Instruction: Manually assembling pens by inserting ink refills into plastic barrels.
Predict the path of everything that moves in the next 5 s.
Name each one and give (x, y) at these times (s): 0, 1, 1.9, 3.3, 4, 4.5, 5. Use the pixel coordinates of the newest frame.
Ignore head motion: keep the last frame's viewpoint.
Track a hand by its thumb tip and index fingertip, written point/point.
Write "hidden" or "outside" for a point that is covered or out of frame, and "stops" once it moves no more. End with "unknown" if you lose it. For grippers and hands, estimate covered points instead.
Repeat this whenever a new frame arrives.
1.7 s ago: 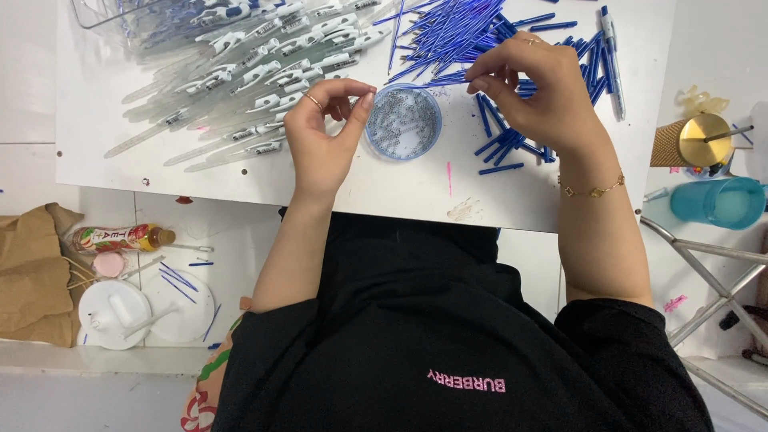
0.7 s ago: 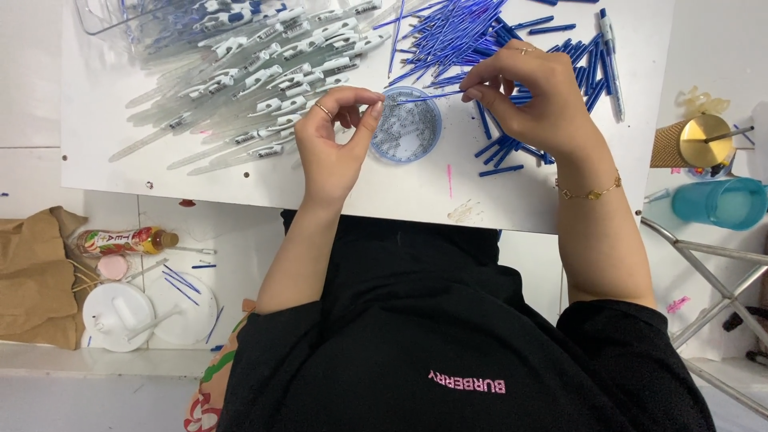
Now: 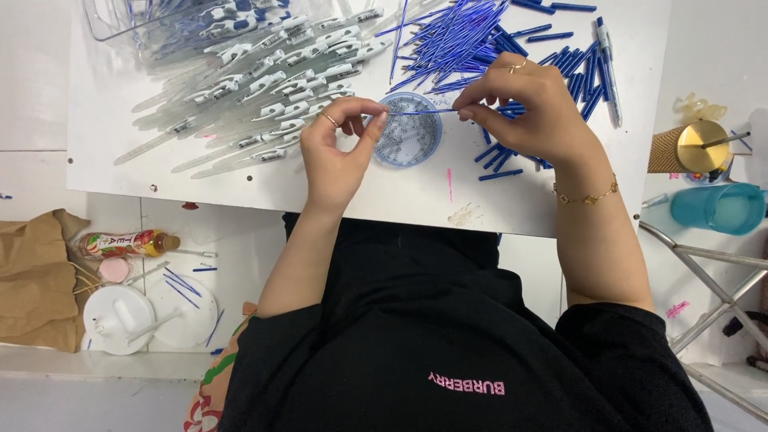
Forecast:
thin blue ink refill: (422, 112) (385, 74) (384, 70) (431, 107) stops
dark blue pen plunger tube: hidden hidden (476, 95) (484, 56) (493, 54) (493, 55) (482, 62)
left hand: (384, 116)/(383, 112) (376, 106)/(370, 102) (373, 110)/(372, 112) (409, 133)/(404, 135) (407, 129)/(399, 134) stops
right hand: (459, 107)/(460, 110) (475, 75)/(480, 55) (480, 102)/(488, 97) (481, 60)/(478, 48) (489, 61)/(488, 47) (489, 60)/(487, 47) (474, 71)/(470, 61)

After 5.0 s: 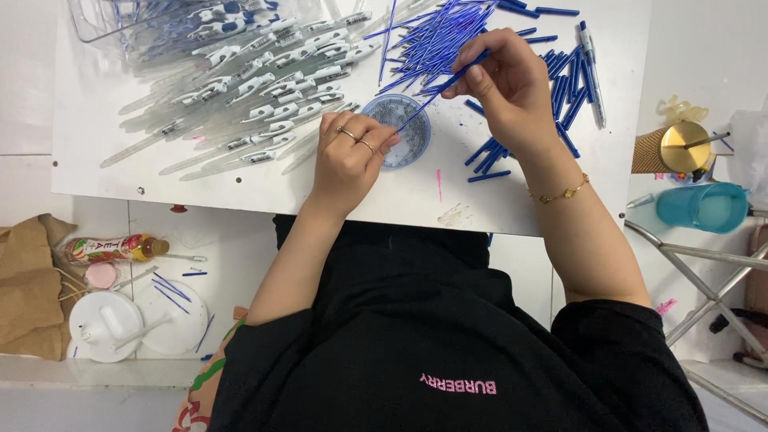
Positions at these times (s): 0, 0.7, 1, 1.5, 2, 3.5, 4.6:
thin blue ink refill: (420, 109) (442, 78) (440, 83) (445, 89) (432, 106) hidden hidden
dark blue pen plunger tube: (472, 65) (499, 43) (501, 41) (519, 41) (504, 57) (421, 118) hidden
clear pen barrel with white clip: hidden hidden (244, 103) (355, 131) (372, 137) (394, 134) hidden
left hand: (398, 133)/(392, 131) (272, 97)/(266, 93) (284, 96)/(274, 86) (349, 123)/(353, 126) (366, 135)/(369, 132) (395, 139)/(392, 123) unknown
right hand: (464, 73)/(459, 64) (498, 47)/(494, 34) (502, 43)/(496, 31) (522, 44)/(518, 33) (510, 56)/(506, 46) (416, 122)/(408, 97) (485, 72)/(476, 56)

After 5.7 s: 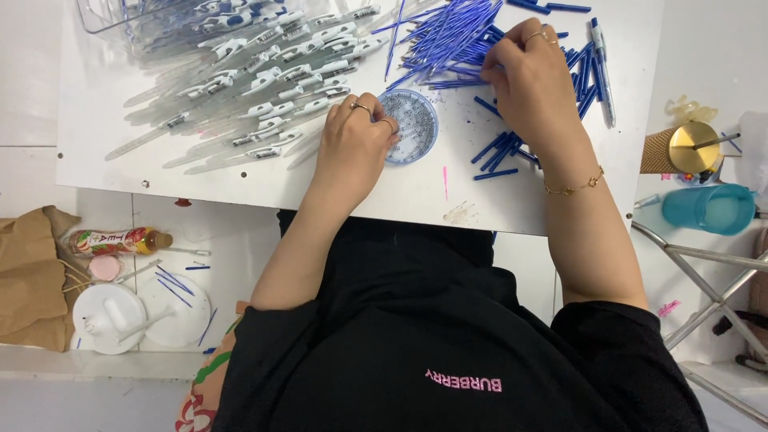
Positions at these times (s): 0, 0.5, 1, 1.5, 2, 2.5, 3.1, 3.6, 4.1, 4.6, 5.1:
thin blue ink refill: (466, 71) (473, 60) (483, 57) (469, 69) (455, 82) (449, 91) (444, 100) (443, 100) (439, 102) (426, 128) (412, 140)
left hand: (390, 133)/(386, 134) (389, 135)/(392, 131) (392, 137)/(392, 124) (399, 147)/(392, 132) (393, 146)/(388, 138) (400, 138)/(389, 135) (394, 150)/(389, 141) (393, 138)/(392, 134) (396, 136)/(395, 131) (400, 132)/(401, 120) (394, 169)/(390, 150)
right hand: (491, 70)/(491, 66) (507, 38)/(508, 40) (522, 28)/(521, 40) (511, 34)/(511, 49) (496, 45)/(497, 57) (487, 53)/(490, 66) (480, 60)/(481, 70) (488, 54)/(490, 67) (485, 58)/(485, 69) (448, 105)/(449, 106) (439, 114)/(438, 114)

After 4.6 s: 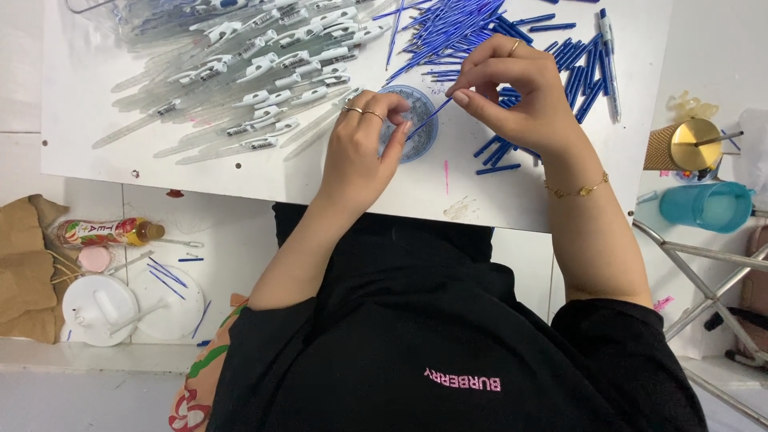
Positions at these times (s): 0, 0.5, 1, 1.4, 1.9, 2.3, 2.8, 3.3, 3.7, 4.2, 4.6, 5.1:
thin blue ink refill: (428, 118) (413, 130) (384, 137) (399, 86) (405, 83) (427, 89) (428, 94) (426, 93) (422, 102) (428, 77) stops
dark blue pen plunger tube: hidden hidden hidden (481, 102) (477, 96) (497, 74) (493, 78) (492, 79) (474, 95) (498, 68) stops
clear pen barrel with white clip: (312, 124) (312, 124) (312, 124) (312, 124) (312, 124) (312, 124) (312, 124) (312, 124) (312, 124) (312, 124) (339, 107) (344, 106)
left hand: (401, 122)/(403, 109) (394, 160)/(390, 141) (402, 131)/(398, 124) (380, 98)/(379, 93) (372, 95)/(381, 87) (373, 98)/(388, 91) (365, 100)/(391, 93) (368, 98)/(390, 92) (385, 99)/(395, 94) (328, 104)/(320, 99) (337, 122)/(319, 122) (351, 138)/(329, 119)
right hand: (452, 95)/(453, 96) (442, 103)/(441, 104) (474, 93)/(469, 87) (486, 111)/(488, 100) (476, 94)/(473, 88) (478, 76)/(479, 75) (471, 82)/(474, 81) (470, 81)/(473, 82) (449, 97)/(450, 98) (471, 62)/(469, 74) stops

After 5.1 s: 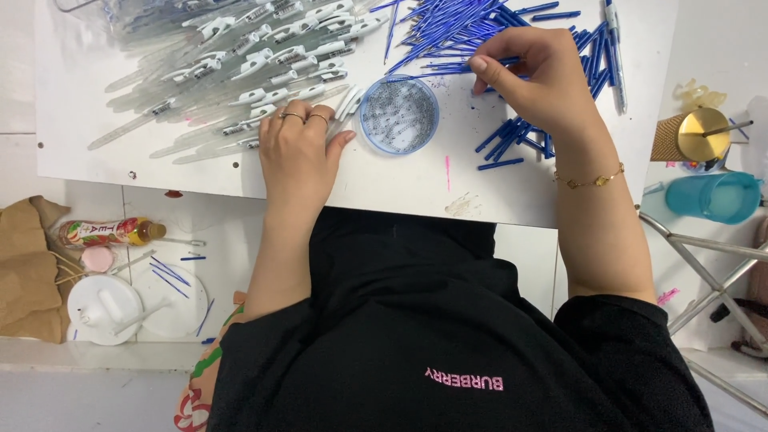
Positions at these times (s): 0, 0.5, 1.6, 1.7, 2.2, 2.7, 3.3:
dark blue pen plunger tube: (500, 62) (501, 63) (438, 120) (433, 113) outside hidden hidden
clear pen barrel with white clip: (342, 104) (345, 103) (449, 117) (448, 107) outside hidden hidden
left hand: (350, 136)/(327, 118) (325, 112)/(329, 107) (428, 119)/(422, 120) (428, 113)/(422, 114) outside (251, 50)/(236, 13) (411, 131)/(402, 113)
right hand: (469, 60)/(470, 69) (470, 59)/(470, 70) (462, 121)/(436, 112) (455, 162)/(429, 108) (482, 56)/outside (489, 61)/(488, 46) (530, 52)/(505, 51)

